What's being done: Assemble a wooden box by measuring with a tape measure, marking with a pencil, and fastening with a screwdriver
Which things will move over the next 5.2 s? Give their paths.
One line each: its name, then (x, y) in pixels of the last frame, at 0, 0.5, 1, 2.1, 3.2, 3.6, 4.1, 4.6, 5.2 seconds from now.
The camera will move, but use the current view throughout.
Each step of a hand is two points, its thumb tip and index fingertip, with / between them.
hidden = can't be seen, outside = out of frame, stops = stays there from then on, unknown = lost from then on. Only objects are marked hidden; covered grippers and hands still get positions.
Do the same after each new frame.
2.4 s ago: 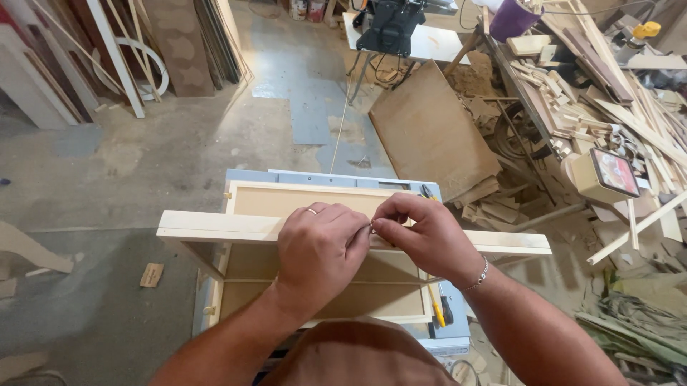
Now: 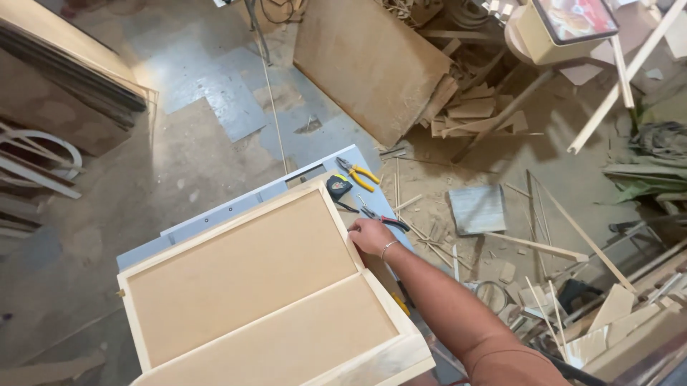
closed flat wooden box: hidden hidden (222, 353) outside (197, 379) (201, 379) (192, 373) outside outside
red pencil: hidden hidden hidden hidden hidden hidden hidden (427, 262) outside
brass hook latch: hidden hidden outside outside outside outside (147, 385) outside outside
right hand: (351, 234)/(351, 232) (340, 236)/(348, 231) (363, 247)/(357, 246) (378, 304)/(382, 310) (370, 276)/(374, 281) (391, 313)/(378, 289) (393, 317)/(377, 289) (441, 279)/(440, 264) outside

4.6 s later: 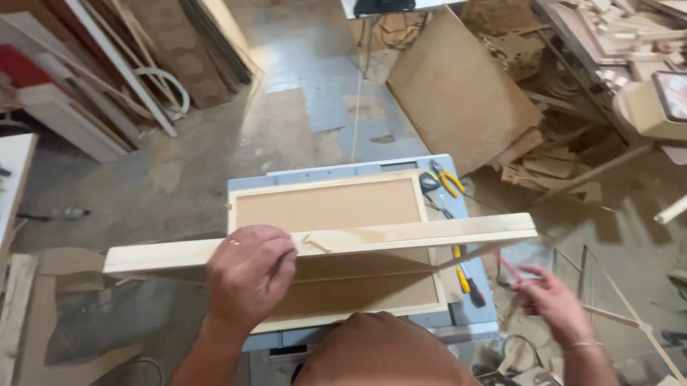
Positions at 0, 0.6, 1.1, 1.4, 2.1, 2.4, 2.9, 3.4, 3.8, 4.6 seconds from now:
closed flat wooden box: (327, 255) (290, 265) (288, 263) (281, 249) (280, 235) (278, 235) (273, 236) (273, 236) (278, 238) (294, 260)
red pencil: (509, 267) (522, 200) (377, 197) (368, 221) (370, 231) (379, 208) (359, 225) (354, 227) (347, 229) hidden
brass hook latch: (316, 243) (305, 248) (299, 252) (295, 245) (292, 232) (294, 232) (285, 229) (284, 230) (291, 238) (304, 253)
left hand: (288, 245)/(291, 249) (280, 243)/(281, 250) (282, 267)/(285, 271) (277, 260)/(281, 267) (275, 247)/(276, 258) (274, 248)/(278, 257) (272, 249)/(274, 259) (271, 251)/(274, 261) (274, 253)/(276, 264) (283, 253)/(286, 257)
right hand: (521, 284)/(520, 273) (452, 230)/(428, 238) (328, 218)/(324, 219) (319, 227)/(312, 228) (313, 224)/(308, 223) (326, 213)/(319, 219) (309, 232)/(313, 236) (304, 234)/(310, 239) (299, 236)/(307, 239) (420, 350)/(394, 344)

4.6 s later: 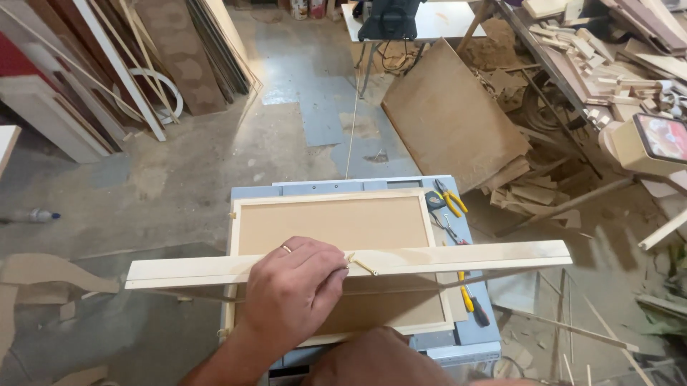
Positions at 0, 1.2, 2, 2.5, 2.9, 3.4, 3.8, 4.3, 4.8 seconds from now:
closed flat wooden box: (352, 272) (346, 279) (335, 280) (331, 285) (317, 295) (327, 291) stops
brass hook latch: (362, 265) (358, 270) (359, 270) (356, 267) (349, 274) stops
left hand: (340, 265)/(343, 268) (345, 284)/(346, 287) (348, 295)/(342, 268) (344, 275)/(336, 254) (335, 285)/(334, 278) (331, 280)/(336, 276) (333, 278)/(331, 278) stops
right hand: (489, 366)/(457, 360) (369, 306)/(369, 289) (374, 278)/(375, 281) (361, 250)/(362, 251) (359, 255)/(358, 255) (357, 259)/(358, 258) stops

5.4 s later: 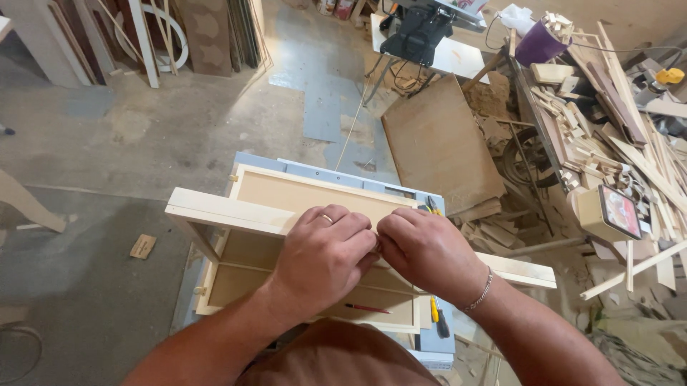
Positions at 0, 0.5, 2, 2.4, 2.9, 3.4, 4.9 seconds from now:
closed flat wooden box: (352, 257) (346, 255) (344, 257) (342, 257) (349, 259) (353, 264) (373, 259)
yellow-handled screwdriver: (434, 306) (434, 306) (434, 306) (434, 306) (434, 306) (434, 306) (617, 249)
brass hook latch: (379, 246) (379, 246) (377, 242) (380, 247) (385, 253) (397, 281) (389, 257)
small screw: hidden (386, 243) (384, 229) (359, 218) (328, 205) (299, 192) (299, 192)
left hand: (374, 246)/(366, 246) (372, 243)/(363, 244) (368, 243)/(359, 242) (369, 244)/(361, 240) (371, 247)/(361, 245) (382, 269)/(373, 270) (388, 257)/(370, 245)
right hand: (376, 237)/(384, 237) (385, 234)/(386, 236) (387, 230)/(379, 224) (378, 231)/(373, 231) (384, 229)/(378, 231) (469, 261)/(472, 261) (595, 269)/(603, 261)

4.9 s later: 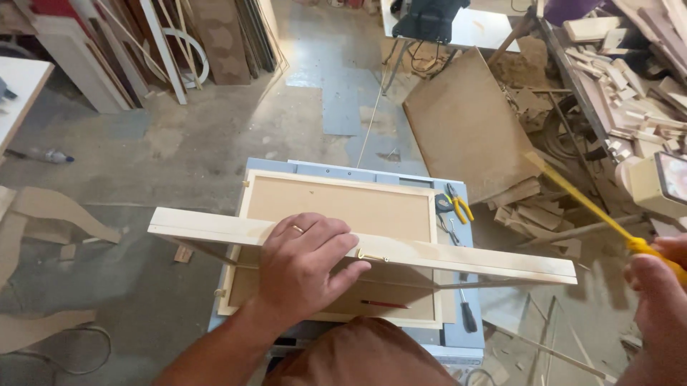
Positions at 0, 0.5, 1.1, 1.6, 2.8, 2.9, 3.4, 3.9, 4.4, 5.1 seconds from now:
closed flat wooden box: (354, 261) (328, 264) (325, 261) (333, 259) hidden hidden (365, 245) (291, 250) (277, 252) (308, 259)
yellow-handled screwdriver: (628, 238) (489, 225) (473, 218) (431, 201) hidden hidden hidden hidden hidden hidden
brass hook latch: (371, 257) (360, 257) (361, 256) (364, 254) hidden hidden (382, 287) hidden hidden (358, 272)
left hand: (370, 258)/(351, 247) (354, 253)/(342, 246) (356, 250)/(343, 245) (359, 250)/(351, 241) unknown
right hand: (631, 257)/(641, 247) (499, 232)/(498, 231) (468, 224)/(475, 222) (419, 191)/(441, 193) (534, 309)/(529, 295) (528, 303)/(522, 292) (479, 207)/(477, 206) (322, 191)/(317, 189) (322, 190)/(319, 194) (328, 178)/(327, 182)

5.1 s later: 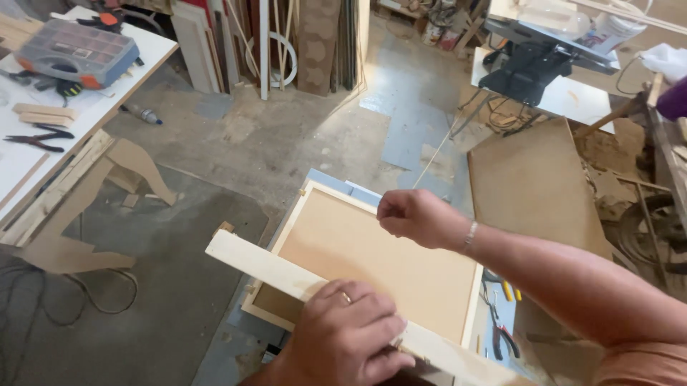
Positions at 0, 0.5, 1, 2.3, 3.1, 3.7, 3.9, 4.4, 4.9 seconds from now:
closed flat wooden box: (360, 316) (388, 334) (394, 354) (369, 327) (360, 327) (352, 325) (355, 321) (371, 322) (362, 312)
brass hook latch: (409, 351) (423, 340) (421, 357) (408, 320) (409, 322) (409, 329) (412, 330) (416, 344) hidden
left hand: (419, 354)/(398, 326) (407, 305)/(410, 299) (403, 312)/(402, 318) (400, 323)/(393, 318) (398, 324)/(390, 317) (397, 336)/(391, 325) (394, 338)/(395, 322) (388, 310)/(386, 304) (377, 303)/(383, 298)
right hand: (389, 224)/(387, 227) (420, 303)/(426, 299) (421, 306)/(422, 312) (414, 310)/(422, 311) (417, 322)/(430, 318) (425, 311)/(429, 312) (429, 314)/(429, 313) (423, 314)/(439, 313) (425, 310)/(442, 326)

